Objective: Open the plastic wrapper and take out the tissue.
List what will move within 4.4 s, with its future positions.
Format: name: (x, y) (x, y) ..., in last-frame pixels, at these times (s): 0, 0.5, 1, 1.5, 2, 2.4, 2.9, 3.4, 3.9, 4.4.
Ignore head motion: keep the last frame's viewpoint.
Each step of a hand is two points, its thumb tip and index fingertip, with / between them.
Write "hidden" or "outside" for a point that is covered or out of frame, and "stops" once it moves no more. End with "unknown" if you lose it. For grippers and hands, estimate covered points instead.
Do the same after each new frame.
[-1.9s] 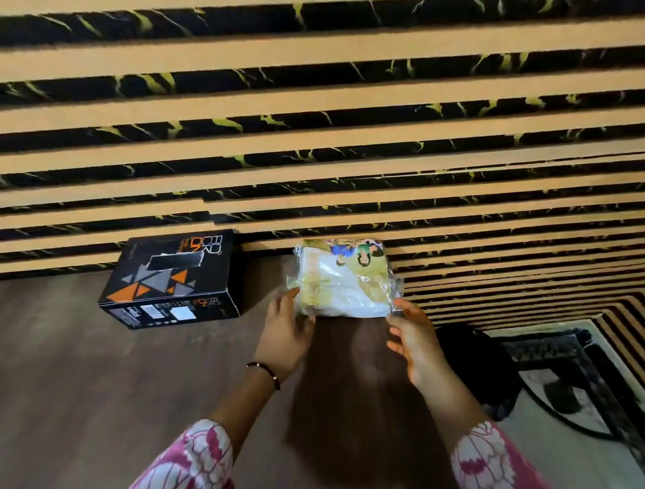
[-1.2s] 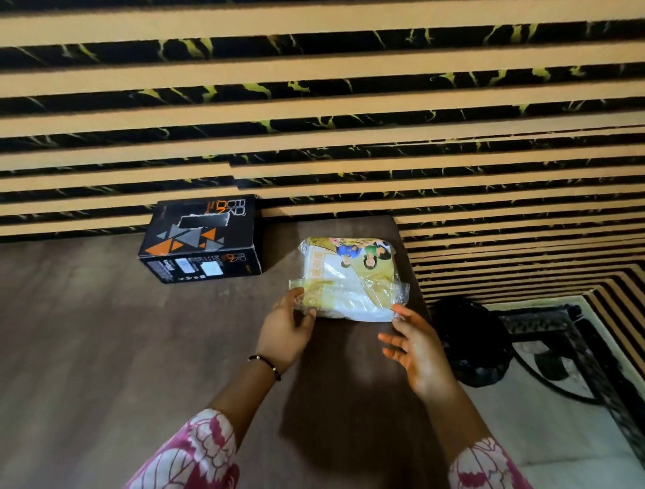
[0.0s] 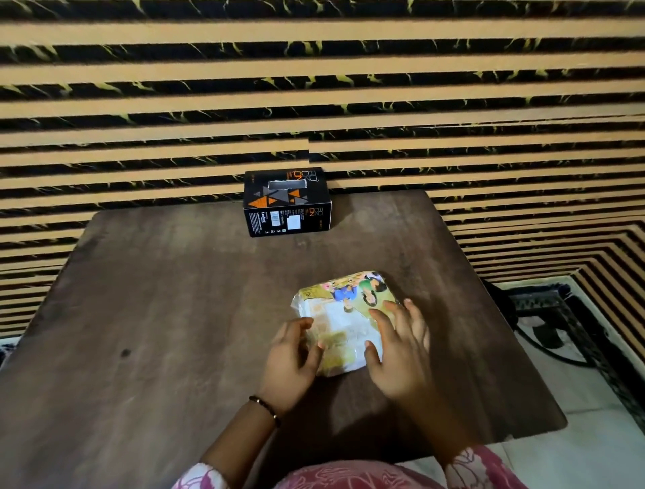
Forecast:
clear plastic wrapper with yellow print: (345, 321) (352, 316) (350, 316) (373, 329) (375, 334) (381, 333) (385, 335) (385, 335) (363, 320) (344, 309)
stack of white tissues with orange border: (345, 324) (352, 321) (351, 321) (373, 331) (375, 336) (381, 335) (385, 337) (385, 337) (358, 313) (338, 302)
left hand: (322, 343)/(315, 321) (362, 348)/(339, 298) (362, 360)/(344, 306) (385, 344)/(367, 294) (397, 353)/(370, 297) (400, 355)/(382, 294) (398, 360)/(378, 296) (395, 361)/(372, 295) (363, 313)/(348, 274) (348, 307)/(347, 279)
right hand: (370, 344)/(374, 316) (362, 314)/(368, 314) (358, 317)/(360, 317) (382, 314)/(385, 317) (378, 318)/(381, 320) (385, 310)/(385, 308) (384, 317)/(384, 303) (390, 316)/(388, 320) (403, 327)/(401, 321) (382, 337)/(381, 336)

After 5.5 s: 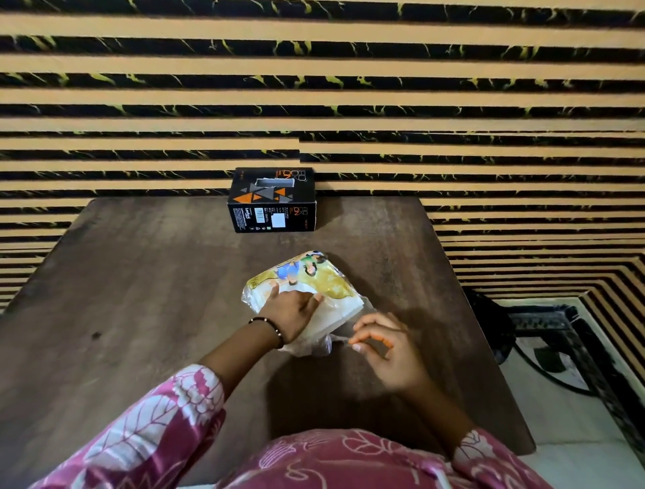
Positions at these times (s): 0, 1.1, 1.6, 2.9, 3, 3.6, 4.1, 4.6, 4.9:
clear plastic wrapper with yellow print: (307, 302) (306, 311) (308, 310) (325, 323) (324, 323) (330, 320) (328, 326) (327, 330) (313, 319)
stack of white tissues with orange border: (307, 300) (307, 306) (308, 302) (314, 311) (314, 311) (317, 315) (316, 324) (323, 326) (337, 316)
left hand: (316, 289)/(317, 301) (333, 345)/(338, 328) (328, 311)/(335, 299) (292, 316)/(277, 286) (291, 316)/(277, 286) (291, 314)/(274, 301) (252, 327)/(257, 328) (265, 314)/(249, 299) (246, 320)/(239, 304)
right hand: (352, 342)/(349, 341) (356, 361)/(352, 331) (342, 362)/(344, 363) (329, 324)/(329, 327) (327, 323)/(329, 325) (319, 321)/(317, 319) (328, 330)/(324, 325) (341, 331)/(339, 331) (357, 324)/(356, 303)

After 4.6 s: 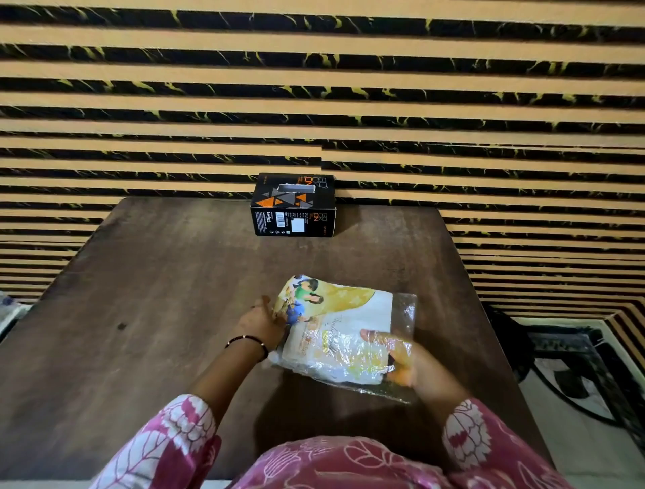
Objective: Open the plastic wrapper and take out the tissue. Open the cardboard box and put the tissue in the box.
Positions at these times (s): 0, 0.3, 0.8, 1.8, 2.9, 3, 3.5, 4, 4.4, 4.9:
clear plastic wrapper with yellow print: (343, 335) (329, 323) (308, 325) (287, 324) (162, 326) (148, 323) (128, 318) (106, 324) stops
stack of white tissues with orange border: (338, 332) (352, 323) (380, 319) (436, 327) stops
black cardboard box with orange triangles: (293, 205) (293, 205) (293, 205) (293, 205) (293, 205) (293, 205) (293, 205) (293, 205) (294, 201) (297, 219)
left hand: (283, 316)/(267, 300) (264, 320)/(257, 304) (317, 330)/(311, 303) (300, 342)/(287, 316) (117, 370)/(111, 339) (106, 365)/(93, 336) (95, 327)/(97, 315) (227, 258)/(226, 248) (261, 220)/(243, 204) (259, 248)/(253, 225)
right hand: (357, 337)/(354, 337) (373, 330)/(372, 310) (400, 327)/(400, 310) (414, 368)/(403, 378) (183, 356)/(182, 325) (168, 347)/(164, 321) (178, 323)/(162, 318) (282, 263)/(272, 252) (316, 214)/(329, 209) (320, 235)/(332, 223)

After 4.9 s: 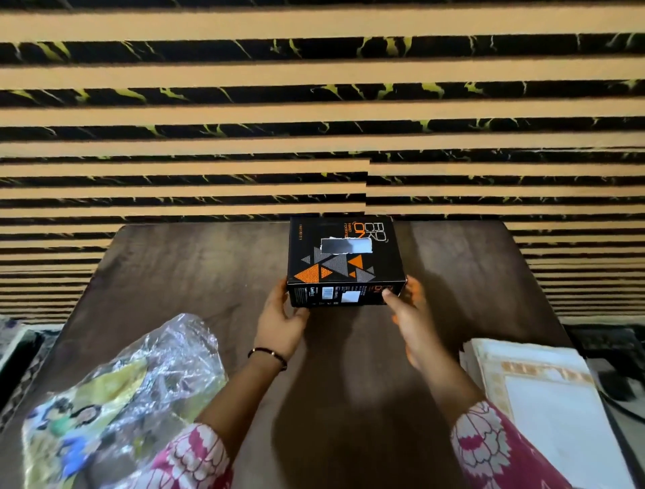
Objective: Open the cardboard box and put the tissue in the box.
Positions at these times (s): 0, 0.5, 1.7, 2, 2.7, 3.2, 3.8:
black cardboard box with orange triangles: (346, 260) (342, 370) (337, 381) stops
left hand: (303, 308)/(291, 274) (265, 429)/(264, 380) (356, 399)/(352, 343) stops
right hand: (383, 290)/(395, 270) (385, 463)/(404, 415) (416, 418)/(407, 401) (412, 411)/(407, 397) (411, 397)/(407, 365) (408, 376)/(405, 355) (418, 349)/(413, 346)

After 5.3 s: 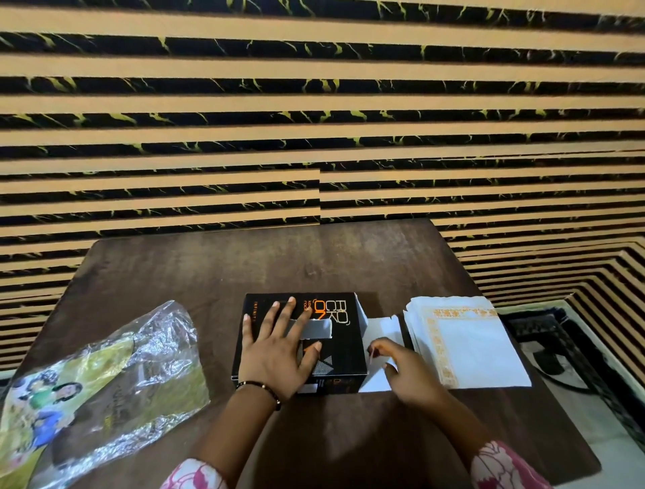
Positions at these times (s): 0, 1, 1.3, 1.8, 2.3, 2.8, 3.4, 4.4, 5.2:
stack of white tissues with orange border: (467, 342) (467, 342) (467, 342) (467, 342) (467, 342) (467, 342) (463, 340) (533, 289) (528, 318)
left hand: (316, 339)/(307, 302) (368, 392)/(346, 312) (370, 392)/(346, 310) (370, 394)/(345, 311) (370, 394)/(345, 313) (435, 341)/(407, 305) (457, 363)/(424, 354) (418, 325)/(459, 333) (484, 302)/(480, 296)
right hand: (382, 363)/(365, 347) (368, 318)/(358, 317) (350, 281)/(340, 284) (367, 334)/(375, 305) (357, 361)/(372, 319) (481, 338)/(486, 314) (481, 345)/(481, 344) (566, 289)/(541, 275) (569, 313)/(535, 296)

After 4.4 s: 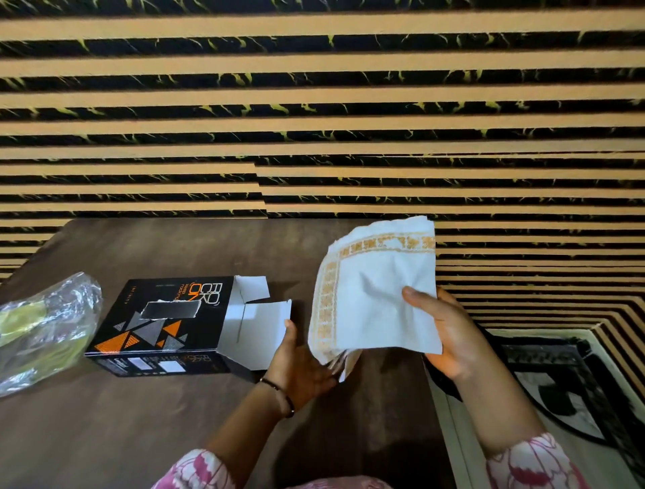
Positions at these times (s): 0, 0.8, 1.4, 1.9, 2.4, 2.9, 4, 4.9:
stack of white tissues with orange border: (375, 292) (373, 324) (365, 367) (363, 367) (370, 349) (356, 343) (316, 337) (217, 360)
left hand: (286, 321)/(336, 336) (302, 298)/(336, 296) (344, 377)/(341, 346) (349, 394)/(308, 323) (333, 346)/(332, 317) (332, 305)/(338, 301) (286, 336)/(300, 299) (162, 264)/(204, 306)
right hand: (400, 295)/(386, 278) (405, 322)/(389, 302) (397, 401)/(396, 345) (382, 390)/(392, 332) (401, 369)/(401, 319) (416, 304)/(369, 294) (374, 348)/(345, 305) (242, 369)/(246, 328)

